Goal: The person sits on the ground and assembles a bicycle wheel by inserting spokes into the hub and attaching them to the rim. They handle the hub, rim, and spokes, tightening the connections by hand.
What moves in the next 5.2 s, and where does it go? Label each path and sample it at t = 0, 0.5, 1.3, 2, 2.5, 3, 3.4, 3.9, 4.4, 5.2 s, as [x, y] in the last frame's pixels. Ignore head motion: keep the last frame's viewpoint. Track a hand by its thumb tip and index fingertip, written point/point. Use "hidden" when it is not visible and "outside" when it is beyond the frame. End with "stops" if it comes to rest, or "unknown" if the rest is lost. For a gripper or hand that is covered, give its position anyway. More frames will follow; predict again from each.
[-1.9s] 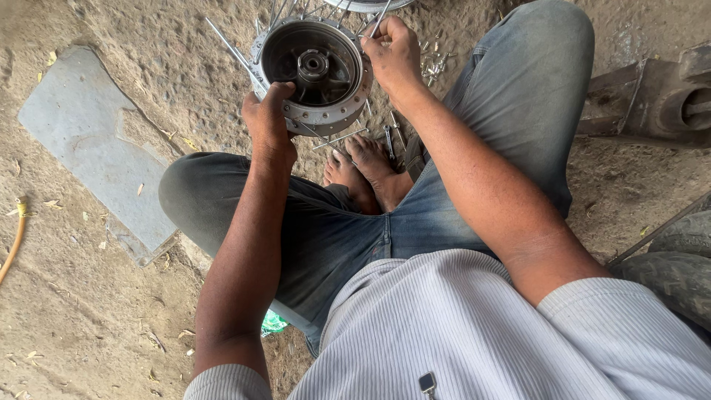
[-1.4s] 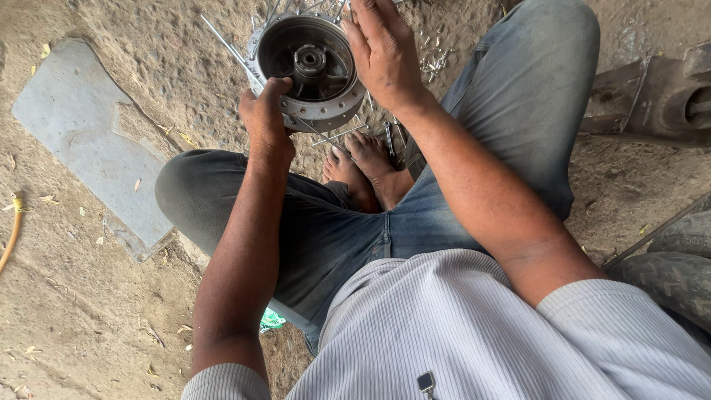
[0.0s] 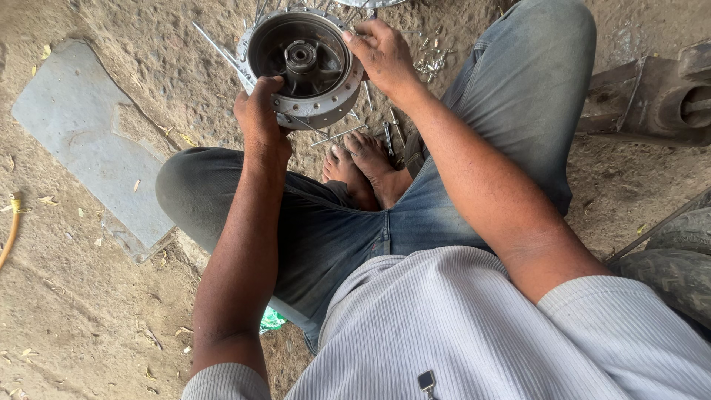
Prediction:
silver metal wheel hub with spokes: [301, 64] [301, 61] [333, 24] [320, 43] [295, 41] [313, 56] [311, 58] [313, 54] [305, 60] [289, 47]
thin steel spoke: hidden hidden hidden hidden hidden hidden hidden hidden [386, 19] [369, 75]
left hand: [275, 80]/[273, 84] [273, 79]/[270, 81] [353, 125]/[358, 113] [296, 60]/[308, 64] [273, 62]/[280, 70] [290, 70]/[295, 73] [291, 73]/[295, 79] [294, 69]/[295, 80] [289, 77]/[291, 81] [263, 62]/[279, 70]
right hand: [348, 38]/[356, 30] [346, 36]/[343, 45] [363, 22]/[373, 8] [348, 45]/[351, 37] [354, 62]/[360, 59] [356, 72]/[369, 49] [356, 65]/[361, 59] [365, 58]/[365, 58] outside [374, 57]/[374, 55]

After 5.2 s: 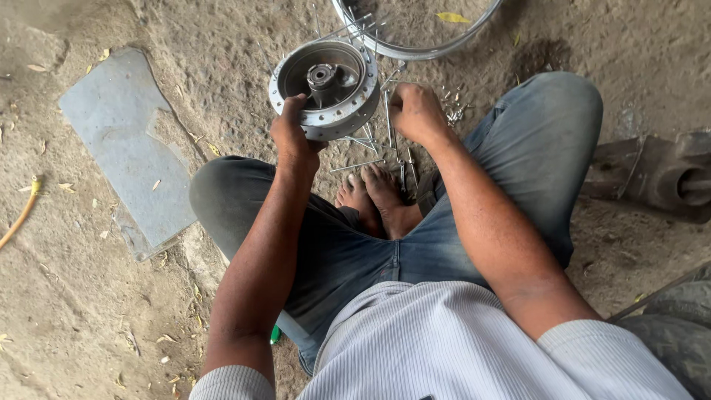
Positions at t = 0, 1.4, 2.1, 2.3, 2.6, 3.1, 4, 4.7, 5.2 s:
right hand: [395, 104]/[396, 102] [382, 73]/[388, 79] [392, 84]/[386, 58] [380, 88]/[382, 61] [375, 87]/[387, 71] [389, 84]/[392, 77] [370, 82]/[374, 77] [405, 58]/[402, 63] [392, 105]/[386, 64]

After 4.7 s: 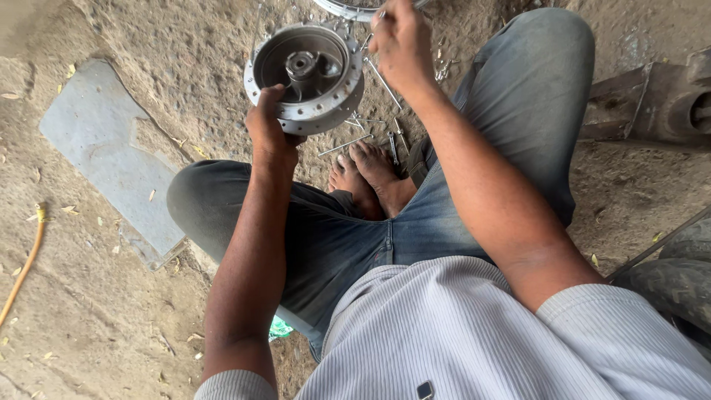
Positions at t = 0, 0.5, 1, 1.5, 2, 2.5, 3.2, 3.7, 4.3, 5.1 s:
left hand: [278, 87]/[285, 94] [271, 85]/[286, 88] [268, 87]/[286, 89] [271, 87]/[285, 90] [283, 88]/[281, 98] [281, 91]/[281, 98] [279, 90]/[276, 100] [278, 89]/[277, 100] [264, 90]/[288, 92] [262, 91]/[283, 94]
right hand: [376, 16]/[374, 22] [374, 71]/[360, 27] [358, 66]/[350, 42] [363, 42]/[355, 45] outside [368, 41]/[370, 53] [363, 11]/[361, 12] [342, 43]/[340, 38] [360, 58]/[344, 33] [374, 19]/[378, 2]

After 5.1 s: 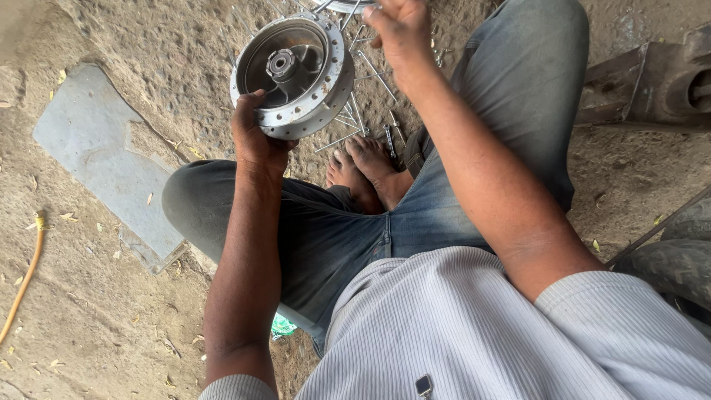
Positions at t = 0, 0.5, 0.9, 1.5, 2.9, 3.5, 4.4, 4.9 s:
left hand: [256, 91]/[278, 93] [257, 91]/[278, 93] [261, 93]/[278, 96] [261, 93]/[276, 93] [263, 94]/[259, 94] [277, 97]/[262, 93] stops
right hand: [369, 12]/outside outside [365, 19]/[346, 20] [341, 31]/[342, 43] [346, 65]/[338, 38] [354, 14]/[343, 25] [341, 43]/[351, 58] [368, 8]/[367, 18]

